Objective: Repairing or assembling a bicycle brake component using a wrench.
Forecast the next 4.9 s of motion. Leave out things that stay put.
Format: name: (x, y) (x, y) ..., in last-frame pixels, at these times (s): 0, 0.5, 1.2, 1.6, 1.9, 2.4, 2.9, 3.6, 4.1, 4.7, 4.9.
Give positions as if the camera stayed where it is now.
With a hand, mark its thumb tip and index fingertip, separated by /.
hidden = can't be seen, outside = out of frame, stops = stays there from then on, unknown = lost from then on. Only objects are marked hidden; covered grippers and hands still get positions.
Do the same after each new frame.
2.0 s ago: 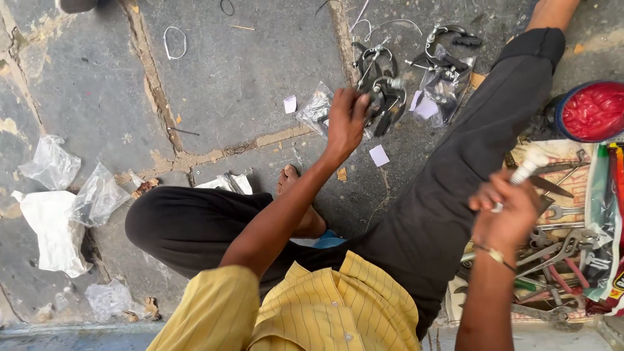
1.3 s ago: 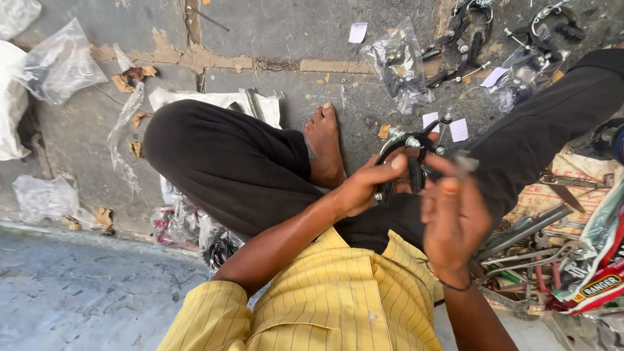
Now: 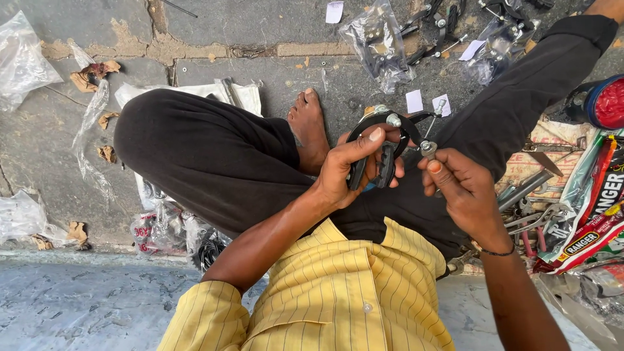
black bicycle brake caliper: (387, 141) (391, 154) (387, 149) (386, 153) (397, 144) (402, 152) (395, 146) (404, 165) stops
small steel open-end wrench: (433, 166) (440, 167) (440, 168) (434, 169) (457, 165) (483, 143) (428, 191) (440, 171) (434, 177) (458, 166) (444, 175)
left hand: (373, 129)/(401, 133) (390, 133)/(408, 150) (374, 130)/(409, 136) (396, 139)/(416, 153) (383, 123)/(413, 138) (401, 157)/(413, 145) (394, 164)/(405, 139) (407, 191)/(412, 138) (410, 191)/(413, 141) (413, 197)/(419, 144) (412, 198)/(419, 145)
right hand: (435, 164)/(424, 167) (467, 182)/(459, 167) (442, 167)/(431, 170) (445, 184)/(451, 170) (427, 165)/(440, 153) (443, 141)/(460, 119) (446, 144)/(455, 118) (426, 152)/(422, 156) (422, 153)/(428, 151) (440, 153)/(432, 160) (438, 157)/(439, 157)

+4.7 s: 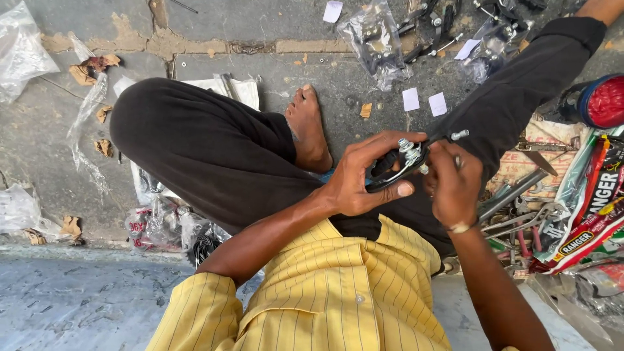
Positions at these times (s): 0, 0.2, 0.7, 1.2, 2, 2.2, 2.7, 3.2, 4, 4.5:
black bicycle brake caliper: (405, 161) (402, 164) (405, 167) (412, 169) (414, 175) (419, 183) (418, 176) (416, 176) (424, 177) (413, 162)
small steel open-end wrench: (455, 164) (442, 173) (481, 166) (483, 179) (498, 171) (472, 170) (476, 180) (469, 185) (480, 155) (486, 138)
left hand: (413, 192)/(418, 139) (412, 192)/(418, 141) (415, 197)/(421, 144) (421, 196)/(427, 146) (422, 204)/(434, 155) (425, 210)/(437, 160) (425, 208)/(438, 160) (422, 206)/(431, 160) (426, 208)/(436, 158) (416, 191)/(421, 149)
right hand: (438, 152)/(429, 158) (436, 155)/(436, 155) (446, 146)/(457, 133) (460, 156)/(468, 145) (461, 150)/(472, 157) (455, 146)/(471, 160) (458, 158)/(468, 170) (459, 161)/(461, 157) (467, 169)/(461, 161) (502, 161)/(494, 143)

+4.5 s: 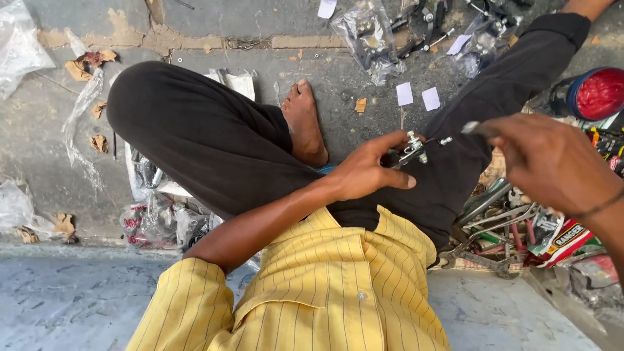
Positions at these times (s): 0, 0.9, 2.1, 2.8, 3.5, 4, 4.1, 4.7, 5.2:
black bicycle brake caliper: (411, 152) (413, 159) (416, 160) (412, 163) (394, 152) (400, 152) (396, 152) (407, 156) (404, 166)
small steel open-end wrench: (483, 130) (497, 136) (474, 144) (480, 146) (462, 161) (416, 167) (432, 156) (425, 167) (423, 178)
left hand: (414, 180)/(419, 140) (408, 190)/(421, 159) (402, 196)/(423, 160) (402, 193)/(419, 160) (406, 181)/(412, 141) (405, 179)/(412, 139) (403, 180)/(409, 140) (402, 177)/(420, 146) (388, 200)/(416, 146)
right hand: (498, 151)/(491, 135) (467, 160)/(451, 143) (498, 156)/(467, 143) (474, 160)/(457, 147) (454, 152)/(476, 127) (418, 158)/(421, 153) (422, 155)/(416, 155) (415, 166)/(424, 159) (444, 166)/(418, 181)

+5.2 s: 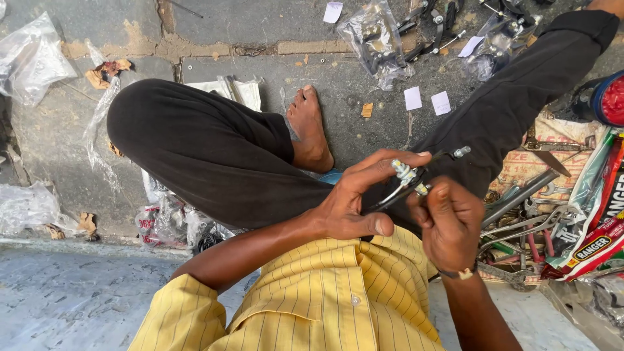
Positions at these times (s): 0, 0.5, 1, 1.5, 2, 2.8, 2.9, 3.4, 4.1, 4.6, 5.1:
black bicycle brake caliper: (408, 181) (418, 191) (382, 157) (374, 179) (380, 166) (371, 211) (368, 209) (366, 209) (371, 215) stops
small steel open-end wrench: (429, 193) (488, 154) (408, 156) (407, 203) (399, 195) (389, 216) (393, 212) (408, 203) (406, 206) (410, 209) (414, 171)
left hand: (388, 220)/(420, 161) (358, 166)/(399, 133) (382, 131)/(399, 135) (391, 208)/(400, 174) (388, 185)/(392, 144) (381, 230)/(387, 193) (379, 232)/(385, 190) (370, 175)/(383, 194) (370, 176)/(386, 203) (369, 176)/(389, 201) (375, 178)/(386, 208)
right hand: (450, 181)/(424, 195) (445, 168)/(433, 156) (410, 164)/(402, 155) (411, 204)/(409, 198) (401, 194)/(388, 191) (397, 213)/(388, 194) (404, 208)/(388, 187) (389, 210)/(394, 197) (384, 209)/(399, 200) (390, 210)/(408, 206) (419, 203)/(392, 198)

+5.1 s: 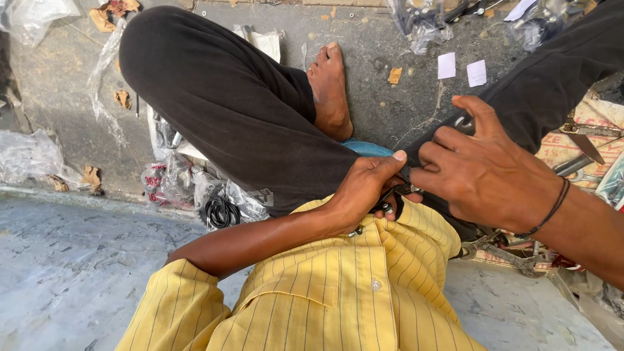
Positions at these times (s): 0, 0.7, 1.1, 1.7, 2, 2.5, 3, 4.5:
black bicycle brake caliper: (390, 193) (392, 195) (395, 196) (398, 196) (399, 194) (398, 195) (395, 188) (364, 177)
small steel open-end wrench: (444, 146) (464, 192) (429, 185) (439, 201) (432, 192) (435, 192) (422, 190) (403, 174)
left hand: (400, 151)/(408, 184) (403, 149)/(413, 185) (409, 156)/(416, 189) (412, 154)/(418, 190) (414, 156)/(417, 193) (413, 154)/(416, 191) (399, 147)/(412, 181) (363, 132)/(377, 155)
right hand: (445, 181)/(416, 174) (472, 194)/(468, 180) (446, 182)/(428, 170) (437, 196)/(445, 192) (427, 199)/(442, 198) (432, 193)/(439, 191) (419, 189)/(417, 192) (415, 175)/(398, 175)

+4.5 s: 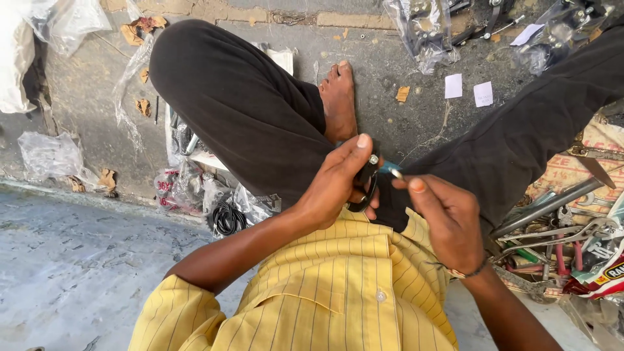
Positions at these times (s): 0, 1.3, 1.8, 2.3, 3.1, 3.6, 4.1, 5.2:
black bicycle brake caliper: (367, 181) (385, 200) (389, 195) (393, 201) (400, 198) (395, 199) stops
small steel open-end wrench: (405, 179) (421, 210) (422, 188) (413, 187) (448, 189) (433, 199) (428, 200) (432, 187)
left hand: (365, 138)/(379, 160) (417, 181)/(414, 209) (399, 146)/(410, 184) (387, 178)/(407, 174) (403, 161)/(420, 180) (401, 160)/(414, 194) (402, 163)/(413, 193) (401, 169)/(419, 197)
right hand: (416, 180)/(400, 181) (438, 228)/(454, 218) (407, 188)/(415, 181) (413, 185)/(414, 177) (424, 189)/(431, 177) (412, 197)/(420, 185) (412, 197)/(420, 189) (457, 196)/(428, 175)

